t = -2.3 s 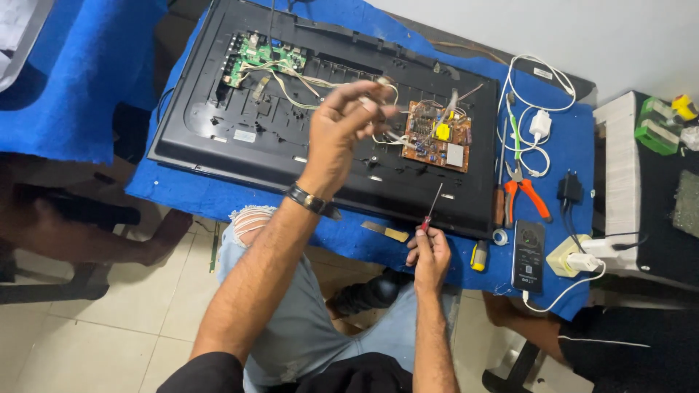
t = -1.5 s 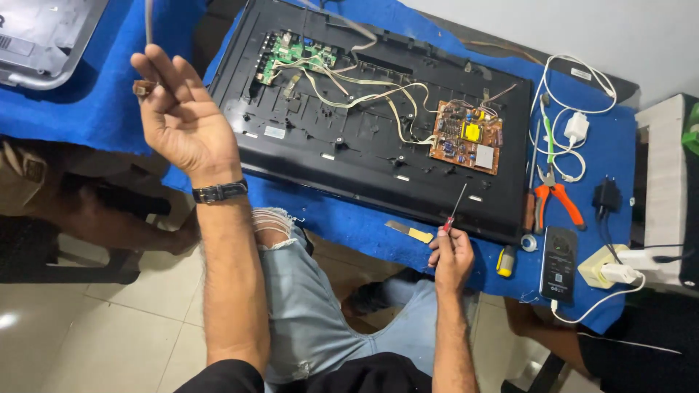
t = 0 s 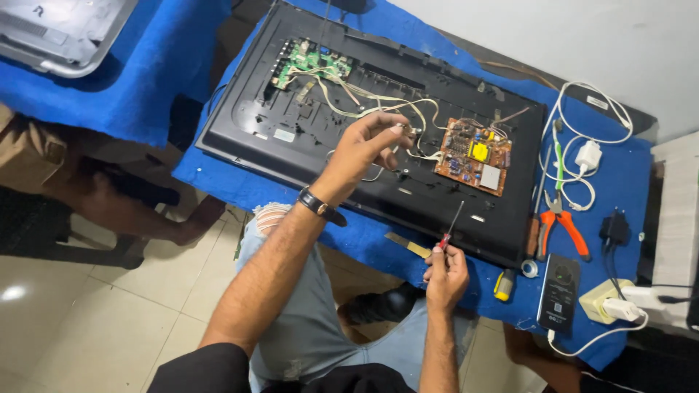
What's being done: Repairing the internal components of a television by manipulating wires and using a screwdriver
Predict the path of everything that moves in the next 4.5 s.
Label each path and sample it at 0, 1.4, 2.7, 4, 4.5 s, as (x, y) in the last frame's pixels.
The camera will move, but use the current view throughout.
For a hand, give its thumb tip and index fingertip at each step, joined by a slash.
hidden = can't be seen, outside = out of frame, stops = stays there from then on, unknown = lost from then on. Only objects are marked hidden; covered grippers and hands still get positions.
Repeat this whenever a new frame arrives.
red-handled screwdriver: (447, 235) hidden (529, 209) (497, 194) (497, 192)
small brown circuit board with grey cable: (407, 132) (395, 115) (362, 149) (359, 152) (356, 157)
left hand: (401, 129)/(406, 119) (374, 114)/(388, 106) (363, 151)/(363, 146) (358, 154)/(355, 142) (356, 154)/(349, 139)
right hand: (438, 249)/(438, 246) (344, 330)/(345, 332) (534, 213)/(533, 224) (514, 188)/(506, 201) (516, 185)/(506, 196)

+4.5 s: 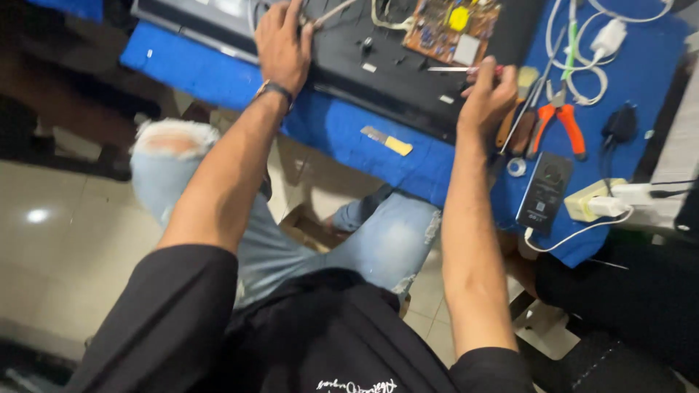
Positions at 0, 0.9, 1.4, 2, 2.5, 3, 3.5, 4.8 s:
red-handled screwdriver: (472, 70) (470, 68) (468, 72) (471, 75) (471, 72) (474, 82) (453, 151) (452, 152)
cutter blade with yellow grip: (387, 140) (387, 140) (387, 140) (387, 140) (387, 140) (387, 140) (387, 140) (415, 153)
right hand: (494, 58)/(483, 75) (485, 60)/(478, 78) (482, 61)/(475, 78) (481, 67)/(477, 79) (479, 65)/(477, 77) (482, 78)/(482, 87) (445, 150)/(471, 147) (412, 153)/(422, 142)

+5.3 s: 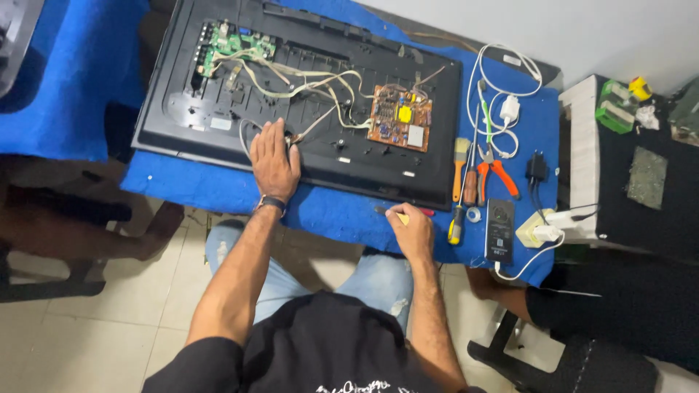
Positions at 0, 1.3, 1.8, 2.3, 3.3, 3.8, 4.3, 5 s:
cutter blade with yellow grip: (393, 214) (439, 98) (439, 99) (436, 100) (452, 99) (455, 96) (385, 70) (374, 73)
right hand: (389, 210)/(392, 209) (439, 97)/(440, 94) (436, 98)/(438, 94) (434, 98)/(435, 94) (449, 100)/(454, 94) (453, 99)/(459, 93) (382, 74)/(382, 64) (371, 73)/(369, 66)

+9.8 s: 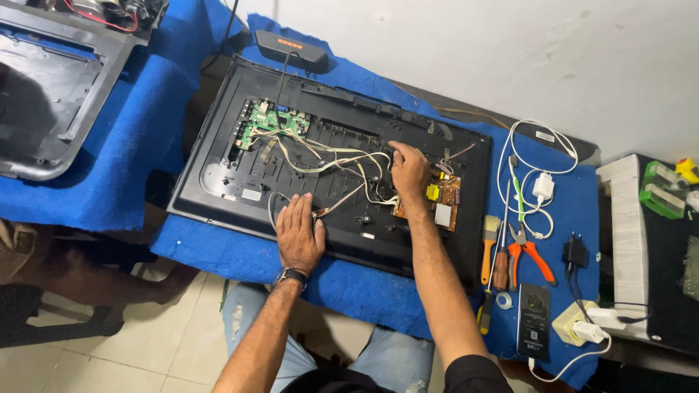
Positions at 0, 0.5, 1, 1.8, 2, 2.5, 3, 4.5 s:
cutter blade with yellow grip: (396, 152) (427, 175) (384, 290) stops
right hand: (395, 153)/(388, 144) (431, 183)/(430, 170) (388, 290)/(387, 281) (380, 284)/(400, 270) (378, 283)/(397, 268) (382, 288)/(393, 276) (386, 289)/(389, 285) (386, 288)/(389, 287)

